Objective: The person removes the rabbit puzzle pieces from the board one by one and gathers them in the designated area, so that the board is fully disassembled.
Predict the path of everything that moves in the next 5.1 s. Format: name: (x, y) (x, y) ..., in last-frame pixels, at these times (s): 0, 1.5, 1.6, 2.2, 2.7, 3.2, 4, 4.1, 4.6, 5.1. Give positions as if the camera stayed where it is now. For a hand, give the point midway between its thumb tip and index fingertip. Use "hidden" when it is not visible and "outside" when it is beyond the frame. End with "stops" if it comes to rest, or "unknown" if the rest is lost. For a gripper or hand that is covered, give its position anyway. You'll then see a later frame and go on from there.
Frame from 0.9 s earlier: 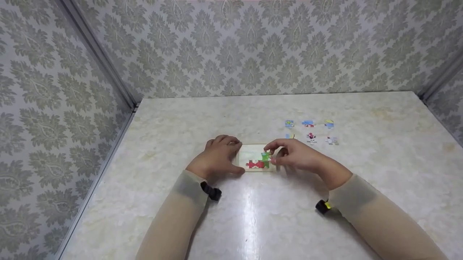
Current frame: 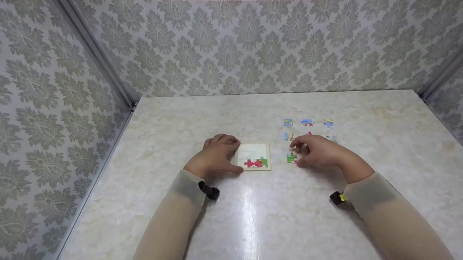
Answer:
red puzzle piece: (252, 163) (251, 164) (252, 163) (252, 164) (250, 162) (266, 152) (309, 148) (311, 150) (315, 158) hidden
right hand: (288, 154) (247, 163) (247, 163) (247, 163) (246, 160) (265, 153) (306, 149) (309, 151) (312, 157) (298, 155)

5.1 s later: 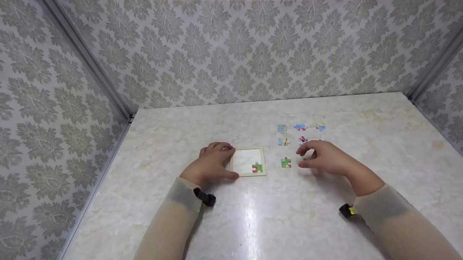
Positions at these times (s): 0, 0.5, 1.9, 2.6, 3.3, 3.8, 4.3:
green puzzle piece with red and white side: (257, 168) (257, 168) (258, 167) (259, 166) (283, 158) (322, 159) (331, 159)
right hand: (292, 159) (254, 157) (250, 168) (251, 164) (279, 157) (316, 157) (324, 159)

